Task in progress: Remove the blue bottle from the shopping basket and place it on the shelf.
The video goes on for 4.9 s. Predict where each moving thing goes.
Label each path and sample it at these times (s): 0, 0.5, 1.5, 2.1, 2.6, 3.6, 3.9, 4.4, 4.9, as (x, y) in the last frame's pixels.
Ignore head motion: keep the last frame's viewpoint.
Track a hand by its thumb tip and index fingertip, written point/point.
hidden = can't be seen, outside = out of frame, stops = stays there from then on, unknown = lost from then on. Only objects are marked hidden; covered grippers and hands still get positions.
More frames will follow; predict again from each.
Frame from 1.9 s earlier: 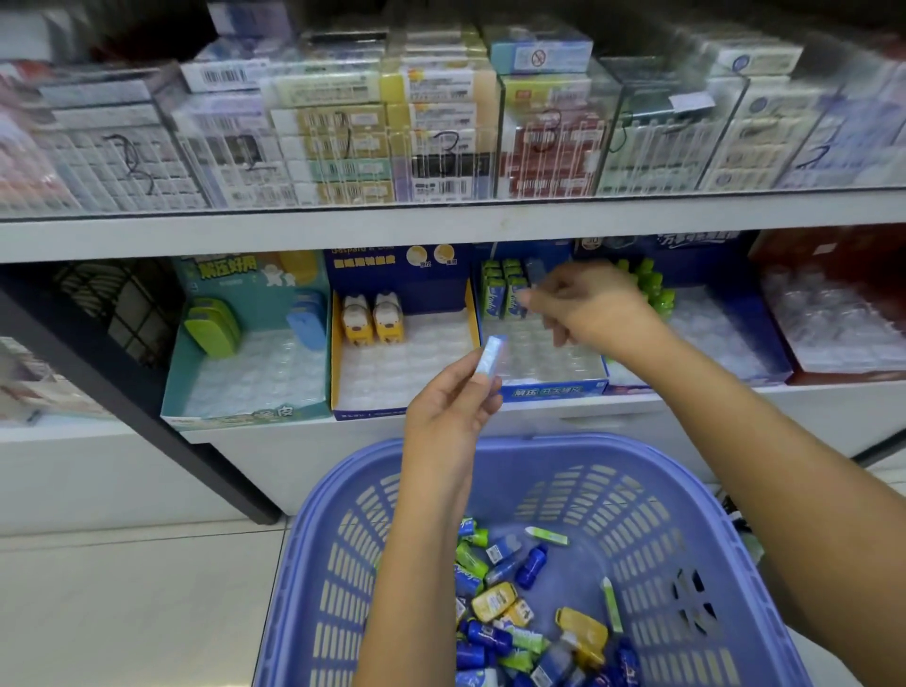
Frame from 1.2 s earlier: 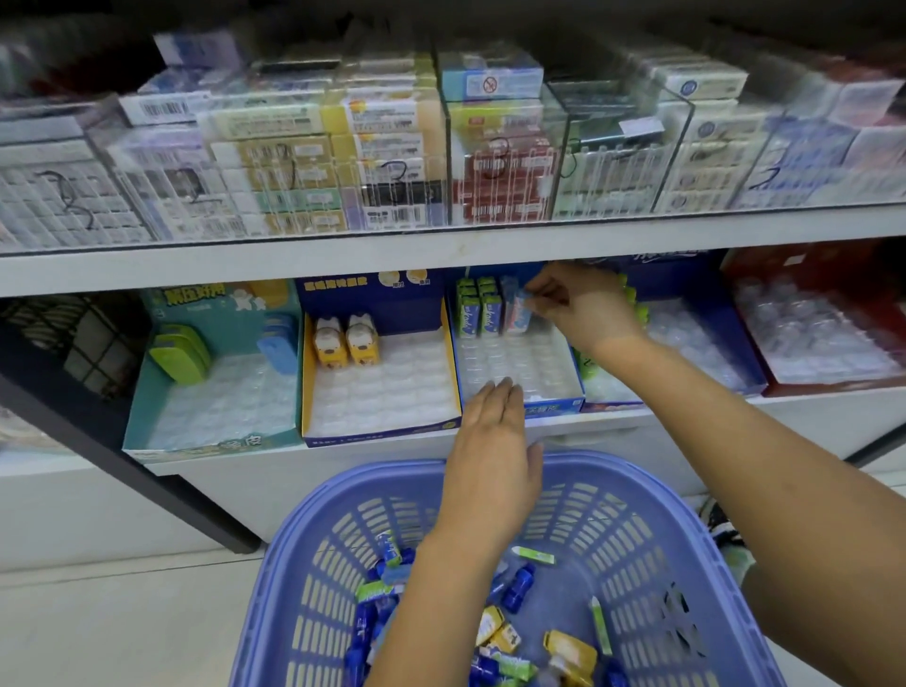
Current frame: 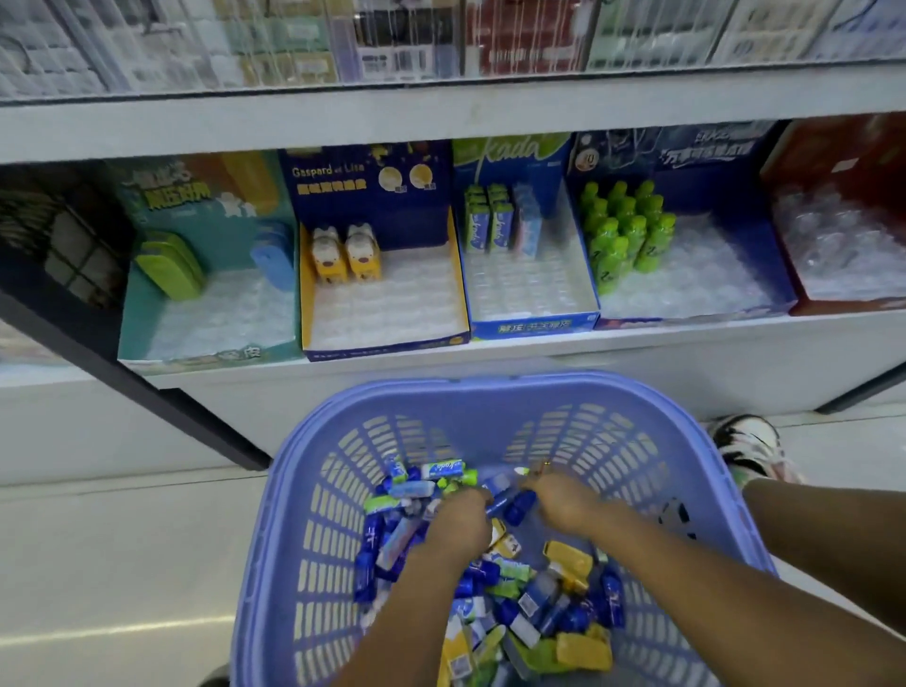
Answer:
dark blue mini bottle: (520, 506) (522, 516) (675, 334) (746, 264) (682, 196) hidden hidden hidden (671, 203)
dark blue mini bottle: (483, 572) (492, 569) (681, 351) (759, 269) (730, 276) (721, 215) (718, 233) (748, 225) (704, 199)
left hand: (480, 517)/(489, 509) (468, 568)/(472, 551) (652, 362)/(635, 369) (732, 288)/(699, 300) (698, 284)/(685, 284) (713, 231)/(696, 237) (702, 247)/(703, 231) (741, 261)/(720, 242) (709, 302)/(699, 281)
right hand: (530, 495)/(533, 504) (539, 511)/(536, 505) (690, 348)/(657, 305) (746, 257)/(739, 246) (680, 194)/(682, 174) (712, 254)/(677, 218) (714, 236)/(670, 217) (723, 214)/(718, 195) (709, 194)/(689, 178)

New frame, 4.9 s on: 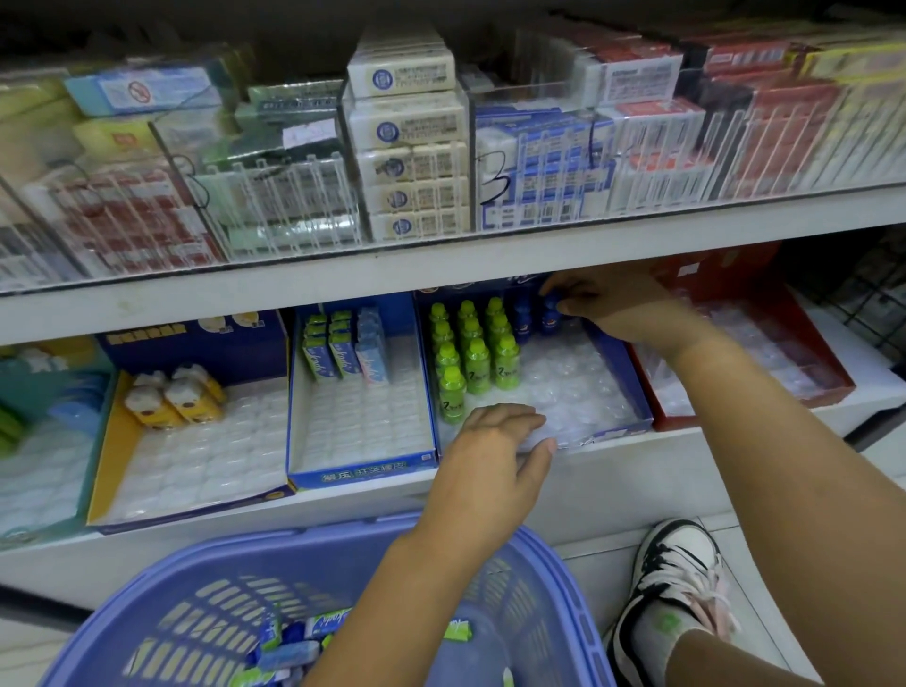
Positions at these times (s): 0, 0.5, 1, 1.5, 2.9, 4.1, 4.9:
dark blue mini bottle: hidden hidden hidden outside outside (581, 314) (575, 311)
dark blue mini bottle: hidden hidden hidden hidden (320, 669) (504, 413) (501, 419)
left hand: (550, 430)/(549, 401) (551, 428)/(549, 399) (512, 443)/(517, 442) outside outside (530, 411)/(511, 418) (534, 416)/(522, 418)
right hand: (559, 305)/(540, 291) (539, 298)/(550, 285) (516, 296)/(535, 302) outside outside (579, 303)/(591, 285) (571, 306)/(574, 286)

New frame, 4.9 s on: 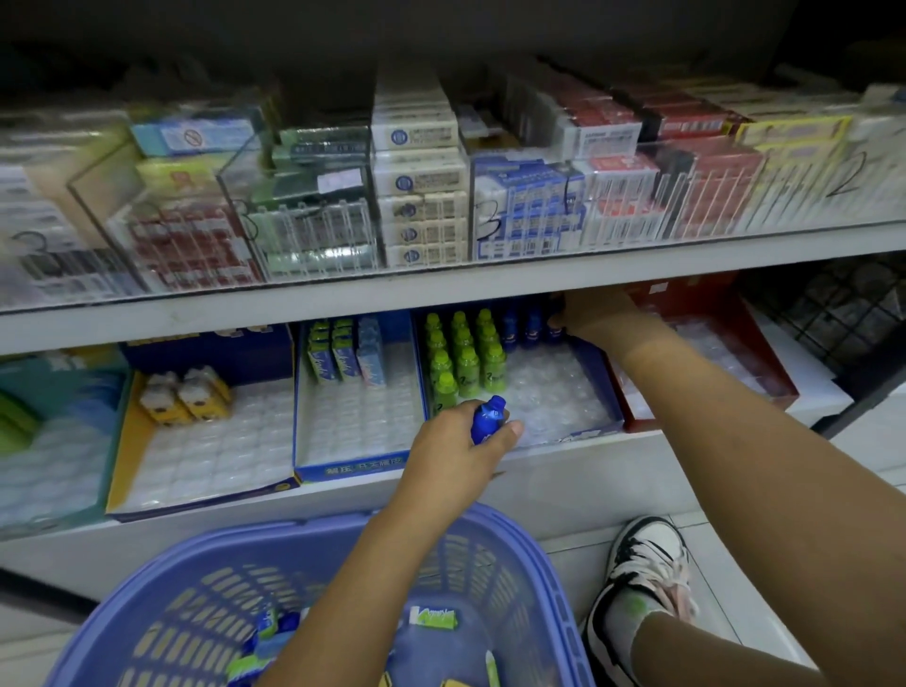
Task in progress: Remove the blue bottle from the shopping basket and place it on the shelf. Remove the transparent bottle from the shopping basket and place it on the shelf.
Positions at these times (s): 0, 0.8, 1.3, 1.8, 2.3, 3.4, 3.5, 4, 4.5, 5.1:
dark blue mini bottle: (488, 419) (489, 386) (496, 372) (510, 330) (515, 334) (516, 342) stops
transparent bottle with blue label: hidden hidden hidden hidden hidden hidden hidden hidden outside (318, 522)
left hand: (518, 416)/(508, 418) (498, 406)/(507, 392) (511, 391)/(492, 362) (514, 412)/(503, 382) (498, 452)/(503, 403) outside outside outside outside (237, 543)/(242, 554)
right hand: (554, 318)/(557, 299) (504, 387)/(478, 359) (500, 353)/(499, 339) (513, 317)/(520, 311) (515, 342)/(508, 316) outside/(411, 678) outside outside outside (273, 546)/(265, 566)

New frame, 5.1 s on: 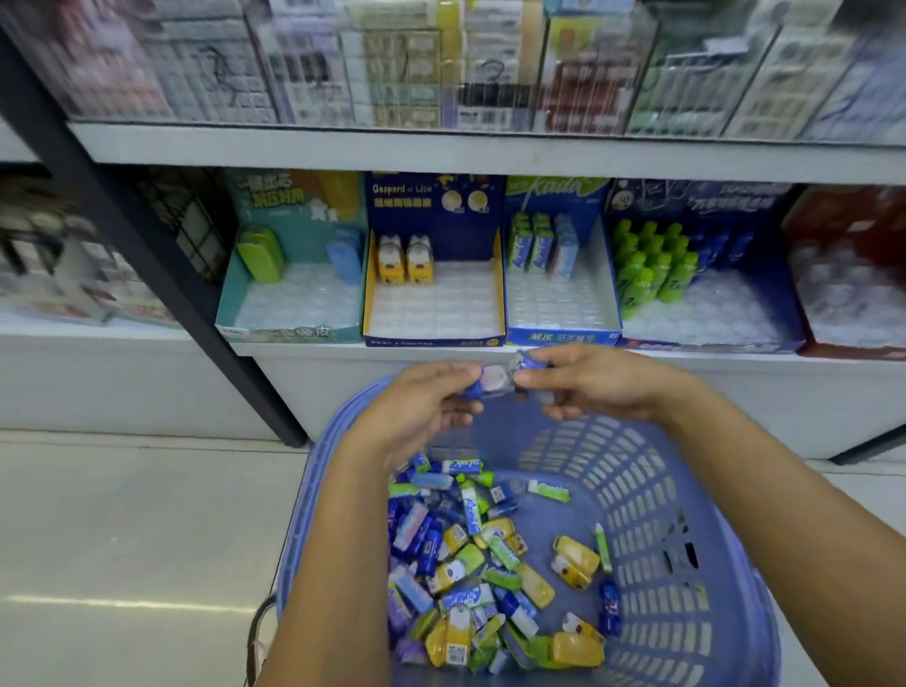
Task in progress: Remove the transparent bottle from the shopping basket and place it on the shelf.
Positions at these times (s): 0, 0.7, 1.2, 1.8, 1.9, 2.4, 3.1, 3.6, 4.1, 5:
transparent bottle with blue label: (531, 371) (489, 247) (455, 256) (448, 255) (449, 246) stops
transparent bottle with blue label: (488, 381) (397, 313) (385, 319) (404, 306) (407, 301) (451, 256) (449, 263) stops
transparent bottle with blue label: (507, 490) (507, 490) (507, 490) (507, 490) (507, 490) (507, 490) (507, 490) (507, 490) (507, 506) (502, 343)
transparent bottle with blue label: (504, 509) (504, 509) (504, 509) (504, 509) (504, 509) (504, 509) (504, 509) hidden hidden (457, 349)
left hand: (479, 370)/(489, 376) (395, 309)/(407, 306) (388, 327)/(392, 309) (405, 314)/(398, 294) (411, 307)/(406, 284) (457, 349)/(457, 312) (466, 351)/(474, 348) (485, 527)/(497, 495) (490, 519)/(495, 496) (450, 334)/(461, 339)
right hand: (511, 375)/(509, 387) (503, 233)/(501, 215) (458, 237)/(452, 223) (430, 241)/(435, 236) (411, 276)/(412, 269) (455, 254)/(454, 236) (457, 294)/(460, 289) (519, 502)/(500, 469) (522, 510)/(515, 485) (521, 338)/(485, 339)

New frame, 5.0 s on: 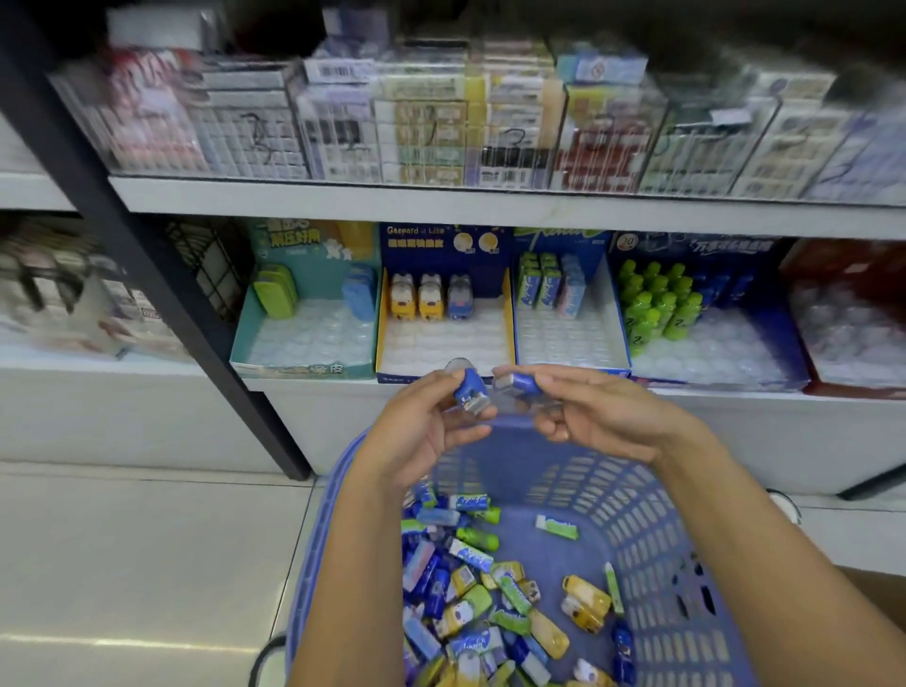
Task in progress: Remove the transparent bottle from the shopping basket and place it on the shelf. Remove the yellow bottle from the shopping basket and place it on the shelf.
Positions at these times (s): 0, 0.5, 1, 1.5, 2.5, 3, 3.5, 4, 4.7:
transparent bottle with blue label: (517, 384) (488, 285) (489, 291) (488, 284) stops
transparent bottle with blue label: (469, 387) (453, 386) (453, 385) (456, 352) (485, 301) stops
yellow bottle with white cap: (582, 613) (582, 613) (582, 613) (582, 613) (582, 613) (582, 613) (581, 611) (580, 608) (563, 596)
yellow bottle with white cap: hidden hidden hidden hidden hidden hidden (502, 571) (508, 540) (475, 478)
left hand: (464, 373)/(474, 379) (454, 373)/(455, 374) (454, 373)/(451, 369) (460, 360)/(452, 330) (473, 385)/(474, 358) (503, 581)/(519, 571) (502, 575)/(481, 585) (518, 537)/(508, 533) (487, 475)/(495, 478)
right hand: (534, 379)/(498, 378) (498, 271)/(490, 255) (493, 281)/(496, 275) (449, 339)/(453, 330) (495, 291)/(491, 276) (551, 570)/(529, 548) (530, 595)/(536, 596) (582, 599)/(574, 587) (553, 584)/(550, 583)

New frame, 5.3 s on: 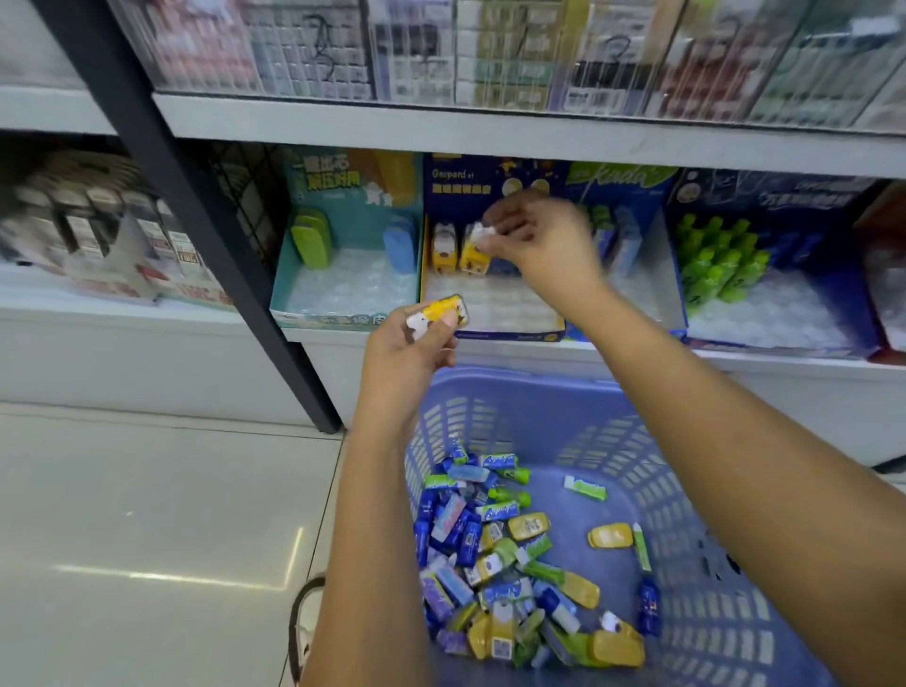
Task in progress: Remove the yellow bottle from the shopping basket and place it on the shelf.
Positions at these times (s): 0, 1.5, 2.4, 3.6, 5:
yellow bottle with white cap: (478, 246) (443, 260) stops
yellow bottle with white cap: (437, 316) (477, 264) (468, 262) hidden hidden
yellow bottle with white cap: (619, 626) hidden (620, 628) (480, 262) (442, 271)
yellow bottle with white cap: (501, 630) (501, 630) (501, 630) (457, 359) (484, 260)
left hand: (449, 315)/(445, 310) (509, 350)/(486, 303) (513, 590)/(497, 566) (451, 330)/(474, 344) (469, 320)/(472, 307)
right hand: (475, 241)/(484, 225) (478, 256)/(472, 243) (621, 618)/(638, 614) (484, 262)/(489, 242) (485, 255)/(499, 232)

